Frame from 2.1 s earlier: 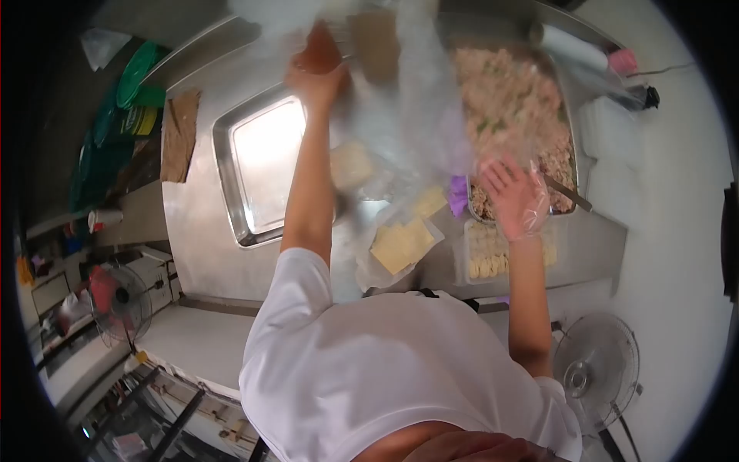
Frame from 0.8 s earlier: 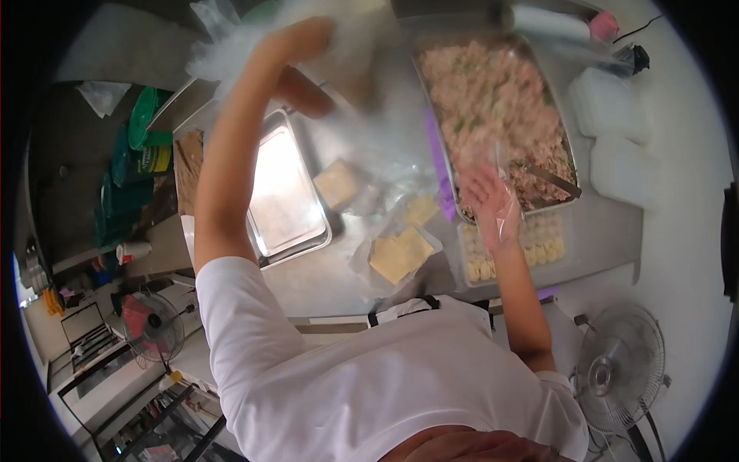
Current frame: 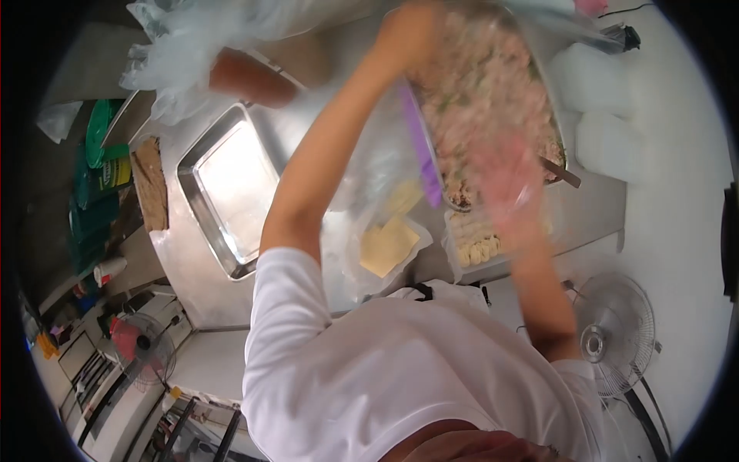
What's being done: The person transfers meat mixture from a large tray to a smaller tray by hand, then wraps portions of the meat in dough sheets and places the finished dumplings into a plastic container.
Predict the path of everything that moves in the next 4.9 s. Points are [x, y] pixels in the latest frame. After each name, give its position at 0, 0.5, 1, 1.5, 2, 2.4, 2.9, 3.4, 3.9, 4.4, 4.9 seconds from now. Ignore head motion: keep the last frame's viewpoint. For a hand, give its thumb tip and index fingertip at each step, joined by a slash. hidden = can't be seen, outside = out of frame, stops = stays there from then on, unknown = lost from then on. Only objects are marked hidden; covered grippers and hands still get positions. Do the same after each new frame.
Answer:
large steel tray of meat mixture: [485, 104] [474, 106] [476, 109] [470, 98] [467, 95] [461, 100] [455, 92] [456, 97] [453, 103] stops
translucent plastic bag: [277, 17] [277, 17] [277, 17] [277, 17] [277, 17] [277, 17] [277, 17] [277, 17] [313, 64] [257, 27] [232, 52]
pink minced meat mixture: [483, 95] [472, 102] [473, 105] [467, 94] [463, 93] [456, 98] [449, 93] [454, 98] stops
left hand: [435, 29]/[435, 21] outside [406, 6]/[407, 5] [381, 24]/[384, 15] [399, 15]/[400, 6] [363, 38]/[359, 43] [349, 79]/[358, 83] [360, 116]/[330, 115] [243, 61]/[242, 70] [253, 32]/[251, 30] [257, 31]/[241, 21]
right hand: [527, 144]/[503, 121] [576, 201]/[546, 199] [570, 174]/[545, 176] [577, 137]/[556, 138] [567, 140]/[545, 130] [570, 112]/[546, 107] [552, 54]/[541, 56] [583, 42]/[559, 40] [650, 113]/[614, 82] [606, 158]/[557, 119] [510, 158]/[488, 134]

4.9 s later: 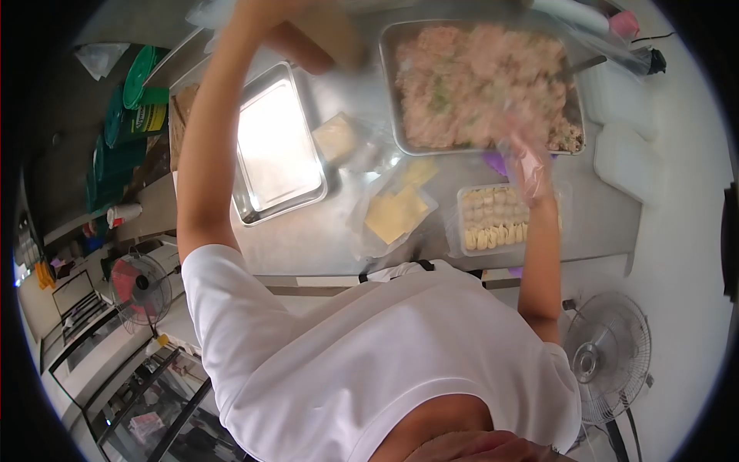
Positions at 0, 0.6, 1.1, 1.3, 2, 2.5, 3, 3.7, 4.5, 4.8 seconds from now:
pink minced meat mixture: [479, 88] [479, 88] [479, 88] [479, 88] [474, 87] [473, 92] [460, 88] [448, 83] [477, 86] [495, 78]
left hand: outside [301, 11]/[300, 11] outside outside [335, 7]/[323, 3] [393, 81]/[388, 87] [376, 83]/[397, 87] [363, 93]/[389, 92] [351, 144]/[338, 134] [241, 193]/[225, 205]
right hand: [525, 134]/[508, 113] [521, 138]/[514, 123] [529, 133]/[527, 113] [491, 125]/[494, 111] [500, 93]/[499, 95] [505, 93]/[501, 98] [486, 88]/[468, 98] [453, 78]/[425, 80] [515, 73]/[488, 60] [536, 66]/[514, 45]

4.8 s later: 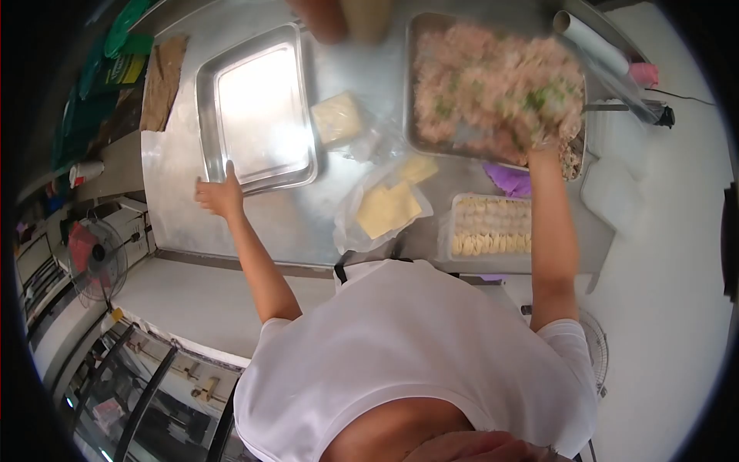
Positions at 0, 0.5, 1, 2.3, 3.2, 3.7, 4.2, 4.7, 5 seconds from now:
smaller shiny steel tray: [256, 110] [259, 113] [273, 150] [323, 132] [321, 131] [320, 128] [322, 129] stops
pink minced meat mixture: [525, 98] [528, 97] [535, 102] [321, 127] [320, 132] [319, 131] [323, 126] [316, 121] [298, 140]
left hand: [217, 165]/[197, 177] [231, 187]/[232, 187] [241, 240]/[238, 235] [285, 226]/[273, 209] [285, 221]/[280, 207] [284, 221]/[277, 204] [285, 220]/[276, 204] [287, 217]/[277, 206] [293, 216]/[288, 215]
right hand: [566, 98]/[554, 74] [566, 102]/[555, 78] [570, 105]/[562, 83] [521, 84]/[515, 88] [487, 86]/[468, 95] [490, 86]/[469, 84] [548, 71]/[529, 53] [329, 163]/[302, 130] [301, 200]/[303, 186]

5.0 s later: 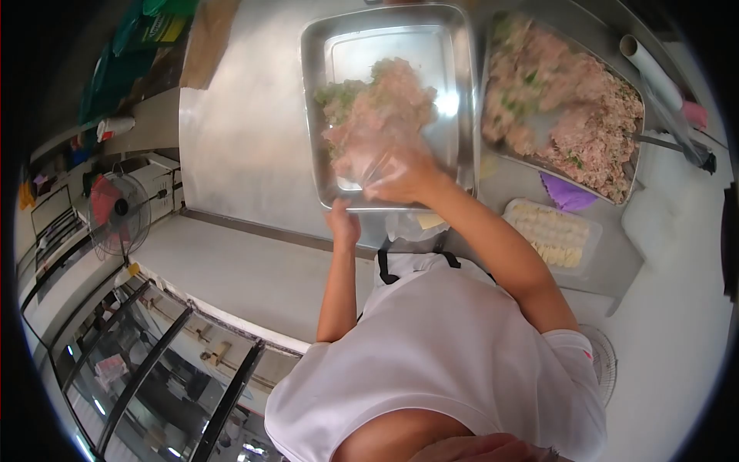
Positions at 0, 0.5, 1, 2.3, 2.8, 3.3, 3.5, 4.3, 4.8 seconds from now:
left hand: [346, 194]/[341, 192] [341, 191]/[337, 190] [348, 197]/[335, 181] [345, 197]/[337, 181] [347, 197]/[339, 181] [350, 196]/[341, 177] [345, 196]/[338, 178] [346, 194]/[335, 178] [345, 191]/[333, 184]
right hand: [368, 181]/[370, 166] [349, 115]/[336, 87] [366, 136]/[343, 119] [588, 56]/[583, 57] [570, 60]/[573, 61] [552, 116]/[547, 100] [582, 120]/[567, 99] [424, 91]/[403, 31] [324, 75]/[316, 73]

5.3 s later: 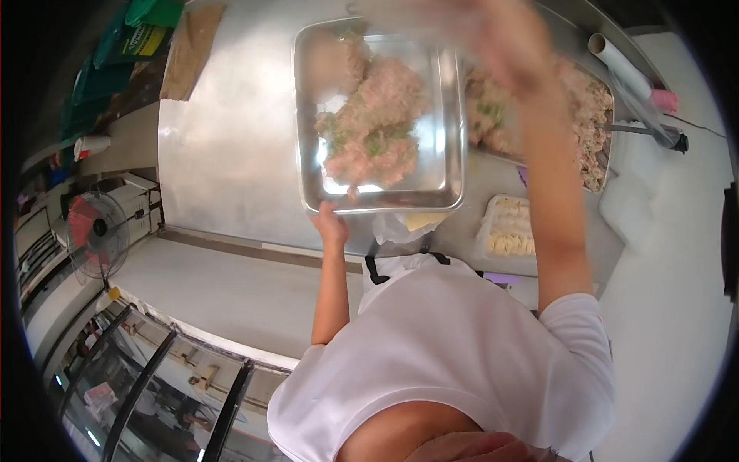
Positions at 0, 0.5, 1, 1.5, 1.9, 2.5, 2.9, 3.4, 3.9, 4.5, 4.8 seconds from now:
right hand: outside [524, 57]/[518, 52] [506, 40]/[503, 50] [523, 94]/[504, 87] [551, 119]/[539, 104] [549, 140]/[545, 121] [548, 141]/[547, 121] [552, 158]/[554, 130] [537, 145]/[539, 129] [537, 108]/[521, 110] [517, 100]/[492, 102]

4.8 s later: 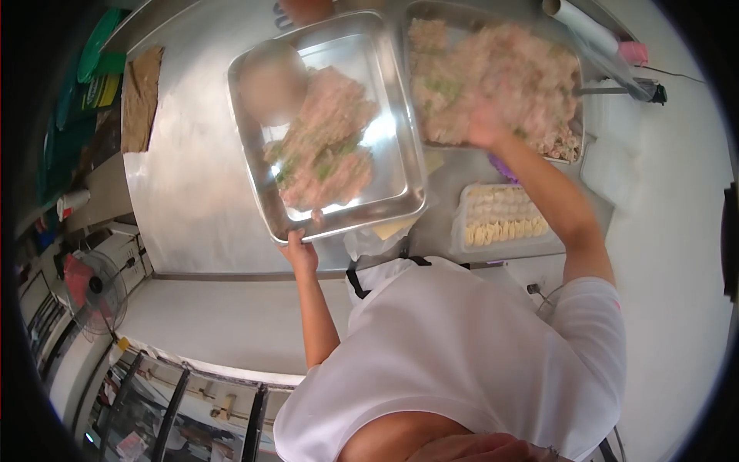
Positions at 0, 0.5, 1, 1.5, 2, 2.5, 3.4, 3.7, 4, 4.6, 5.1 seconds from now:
pink minced meat mixture: [319, 136] [316, 134] [318, 136] [320, 125] [318, 124] [316, 120] [313, 123] [334, 122] [316, 127] stops
right hand: [471, 83]/[445, 90] [478, 76]/[459, 71] [493, 33]/[458, 54] [494, 40]/[488, 45] outside/[466, 9] [461, 30]/[458, 45] [541, 28]/[485, 25] [382, 185]/[336, 111] [405, 241]/[378, 195] [473, 85]/[462, 98] [539, 56]/[483, 55]

